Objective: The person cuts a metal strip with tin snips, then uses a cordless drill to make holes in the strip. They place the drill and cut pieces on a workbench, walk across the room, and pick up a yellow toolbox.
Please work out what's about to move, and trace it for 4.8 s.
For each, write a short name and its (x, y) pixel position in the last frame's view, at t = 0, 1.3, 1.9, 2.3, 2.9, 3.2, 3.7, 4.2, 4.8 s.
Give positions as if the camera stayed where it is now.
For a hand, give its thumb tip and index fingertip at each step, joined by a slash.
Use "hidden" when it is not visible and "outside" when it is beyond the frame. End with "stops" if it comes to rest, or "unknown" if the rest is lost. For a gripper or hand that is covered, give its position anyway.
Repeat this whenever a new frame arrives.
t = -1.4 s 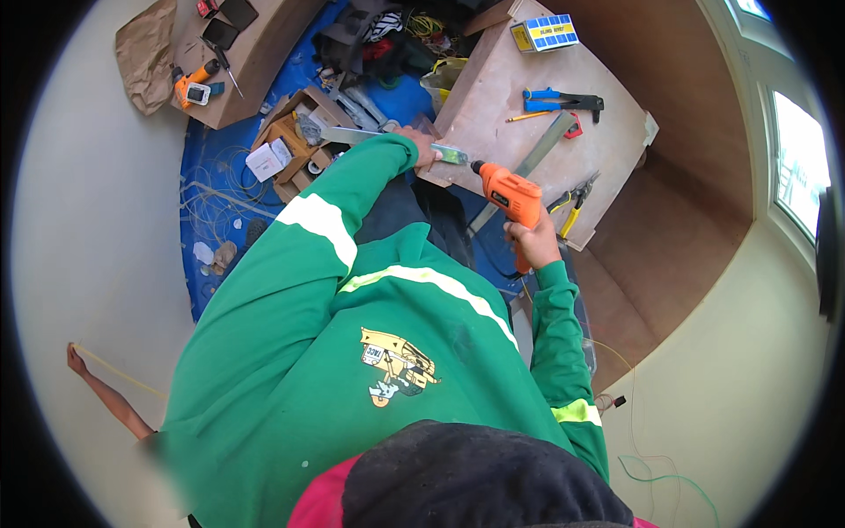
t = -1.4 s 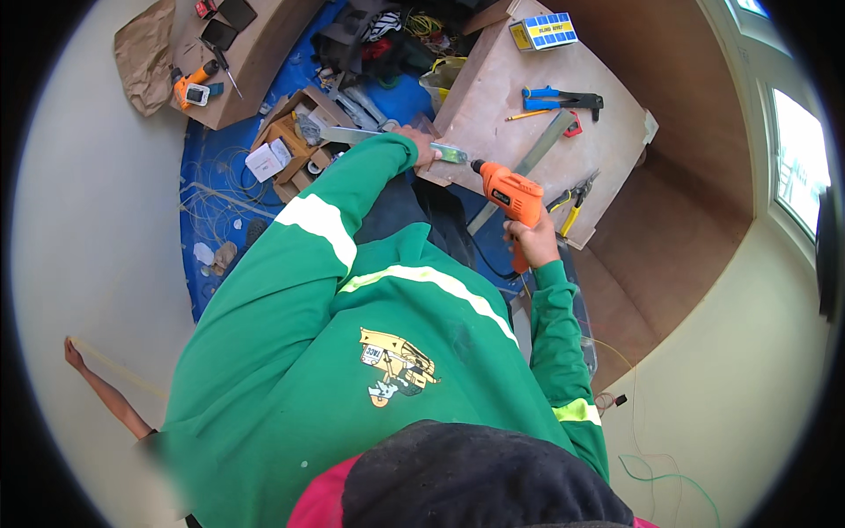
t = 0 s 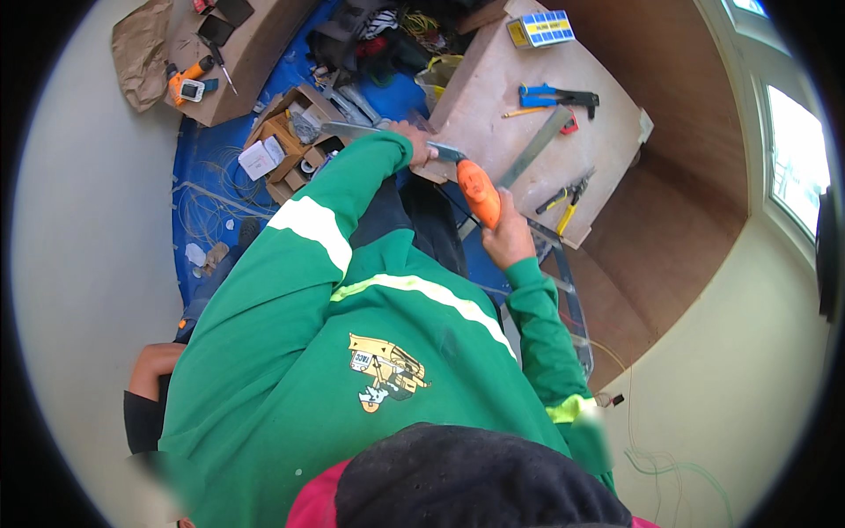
orange corded drill: (479, 193) (485, 246) (515, 310) (582, 356) (553, 393) (550, 417) (565, 384) (597, 282) (725, 300)
short silver metal strip: (393, 137) (414, 140) (460, 127) (449, 257) (419, 135) (378, 108) (416, 95) (421, 57) (465, 45)
left hand: (434, 154)/(424, 140) (419, 160)/(404, 139) (453, 144)/(448, 120) (447, 276)/(462, 260) (413, 150)/(412, 141) (389, 123)/(381, 117) (417, 113)/(410, 101) (422, 74)/(409, 63) (486, 58)/(447, 53)
right hand: (491, 223)/(500, 190) (459, 273)/(485, 254) (481, 324)/(507, 312) (547, 354)/(565, 347) (513, 395)/(522, 392) (512, 419)/(520, 414) (533, 386)/(551, 374) (567, 298)/(582, 283) (694, 319)/(699, 294)

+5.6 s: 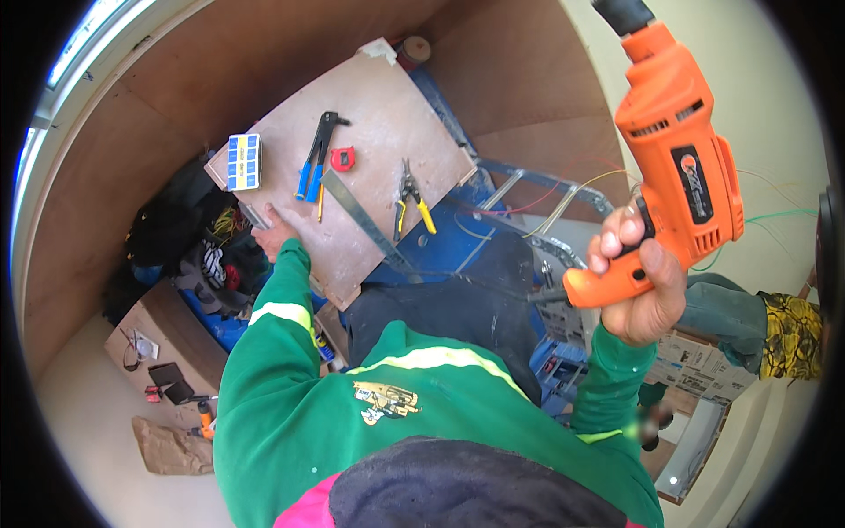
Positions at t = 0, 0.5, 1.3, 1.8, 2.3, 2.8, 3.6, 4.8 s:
orange corded drill: (676, 158) (693, 185) (425, 55) (318, 42) (238, 189) (323, 208) (333, 232) (333, 232)
short silver metal strip: (253, 216) (255, 214) (289, 237) (303, 317) (328, 335) (297, 300) (314, 274) (311, 267)
left hand: (268, 204)/(260, 230) (268, 200)/(259, 225) (309, 244)/(291, 253) (303, 309)/(295, 320) (319, 324)/(312, 334) (292, 289)/(283, 298) (312, 269)/(303, 276) (308, 259)/(294, 263)
right hand: (655, 251)/(644, 192) (673, 285)/(661, 218) (459, 106)/(437, 83) (363, 74)/(336, 69) (277, 226)/(260, 222) (333, 226)/(327, 224) (422, 377)/(404, 372) (553, 160)/(543, 133)

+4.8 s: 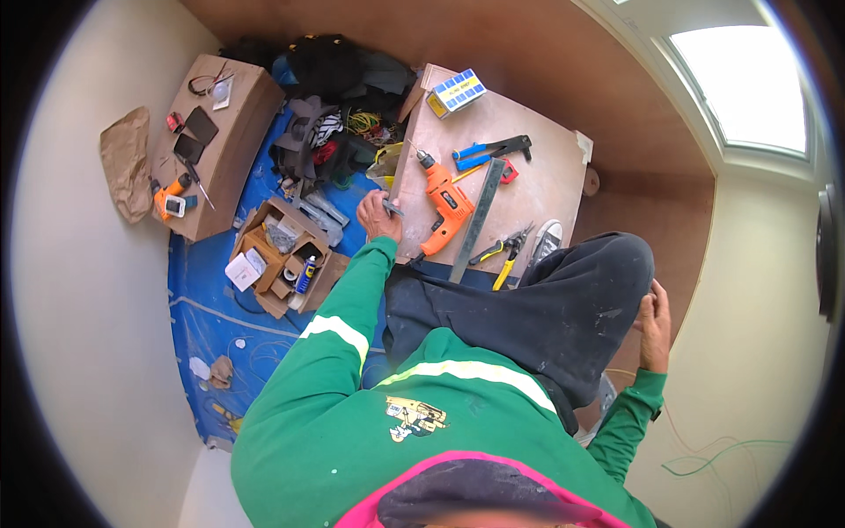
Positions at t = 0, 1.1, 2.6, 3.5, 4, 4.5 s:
short silver metal strip: (392, 209) (370, 186) hidden hidden hidden hidden
left hand: (397, 202)/(387, 192) (384, 195)/(392, 180) outside (409, 443)/(418, 432) (416, 517)/(418, 514) outside
right hand: (653, 293)/(653, 279) (488, 395)/(494, 405) (277, 398)/(273, 391) (251, 407)/(250, 397) (270, 411)/(269, 402) (275, 413)/(277, 408)

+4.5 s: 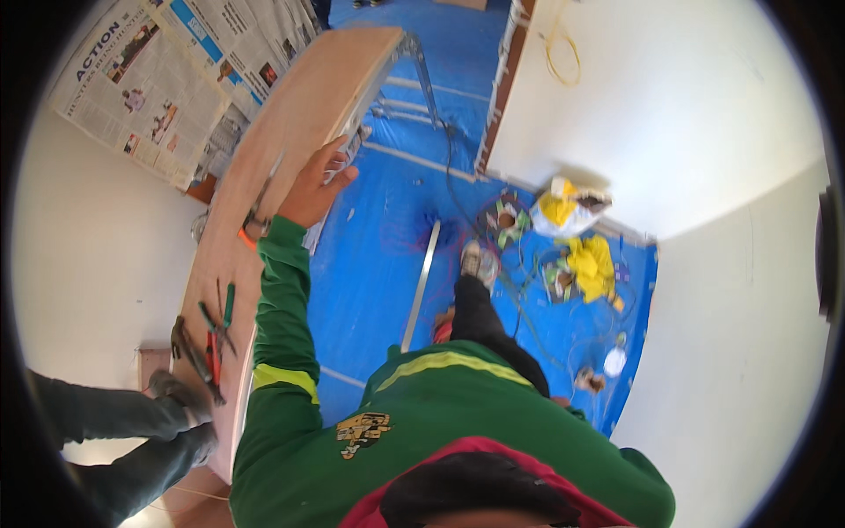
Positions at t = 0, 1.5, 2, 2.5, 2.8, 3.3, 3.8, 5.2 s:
left hand: (351, 173)/(342, 141) (317, 143)/(293, 160) (314, 127)/(287, 142) (338, 60)/(314, 67) (333, 77)/(309, 80) (333, 73)/(313, 79) (351, 73)/(332, 77) (291, 86)/(298, 92)
right hand: (542, 395)/(538, 395) (471, 85)/(480, 92) (477, 62)/(488, 69) (499, 52)/(506, 60) (516, 46)/(521, 54) (506, 54)/(509, 61) (418, 22)/(424, 27) (179, 101)/(182, 107)

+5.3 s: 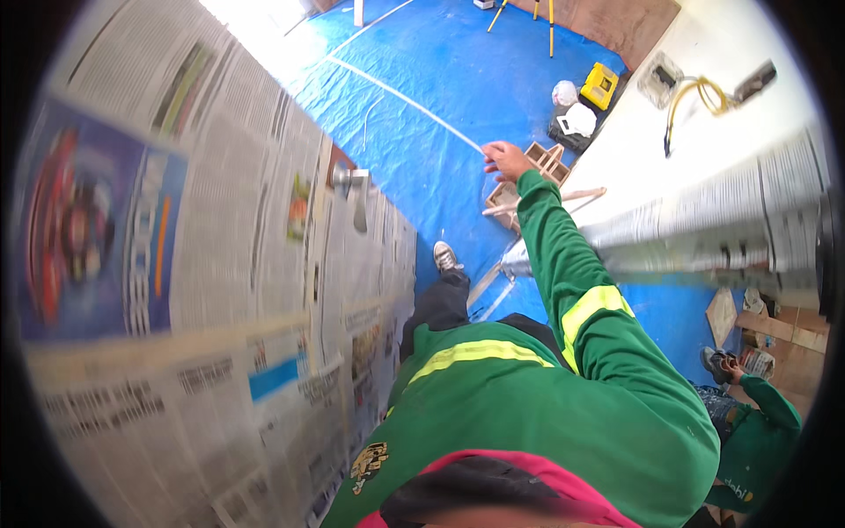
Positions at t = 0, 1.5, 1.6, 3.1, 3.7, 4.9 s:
yellow toolbox: (599, 86) (599, 86) (599, 86) (597, 110) (596, 89) (459, 85)
left hand: (383, 391)/(380, 391) (376, 78)/(371, 86) (381, 71)/(376, 79) (613, 97)/(605, 98) (610, 62)/(606, 67) (517, 70)/(522, 84)
right hand: (480, 146)/(481, 149) (596, 142)/(586, 150) (597, 148)/(587, 157) (601, 143)/(587, 140) (609, 122)/(597, 123) (353, 150)/(372, 153)

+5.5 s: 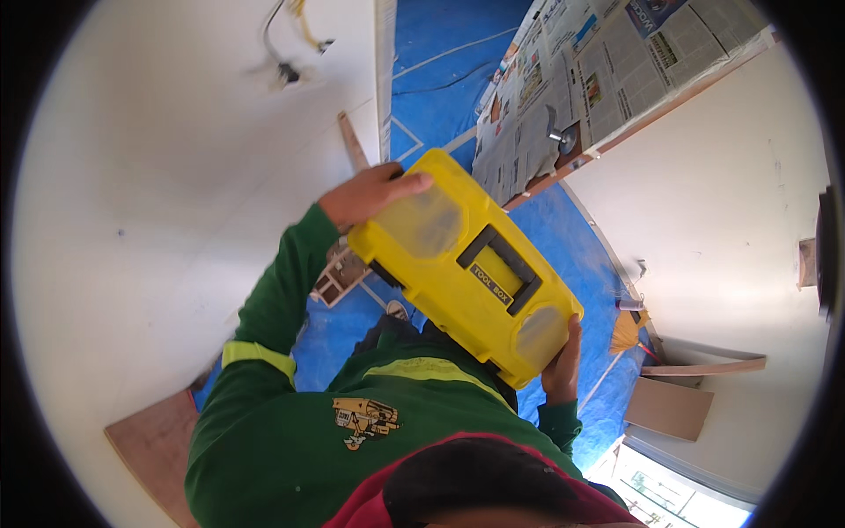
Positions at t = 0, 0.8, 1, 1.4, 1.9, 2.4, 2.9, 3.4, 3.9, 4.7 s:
yellow toolbox: (473, 268) outside outside (459, 499) (303, 156) (287, 67) outside outside outside (664, 9)
left hand: (427, 177)/(411, 190) (537, 470)/(526, 410) (559, 451)/(544, 399) (547, 318)/(528, 280) (266, 59)/(295, 77) (193, 83)/(220, 85) outside outside outside (686, 14)/(684, 31)
right hand: (578, 316)/(549, 308) outside outside/(514, 521) (525, 519)/(525, 484) (495, 280)/(486, 257) (383, 29)/(397, 50) outside outside outside (672, 30)/(673, 44)

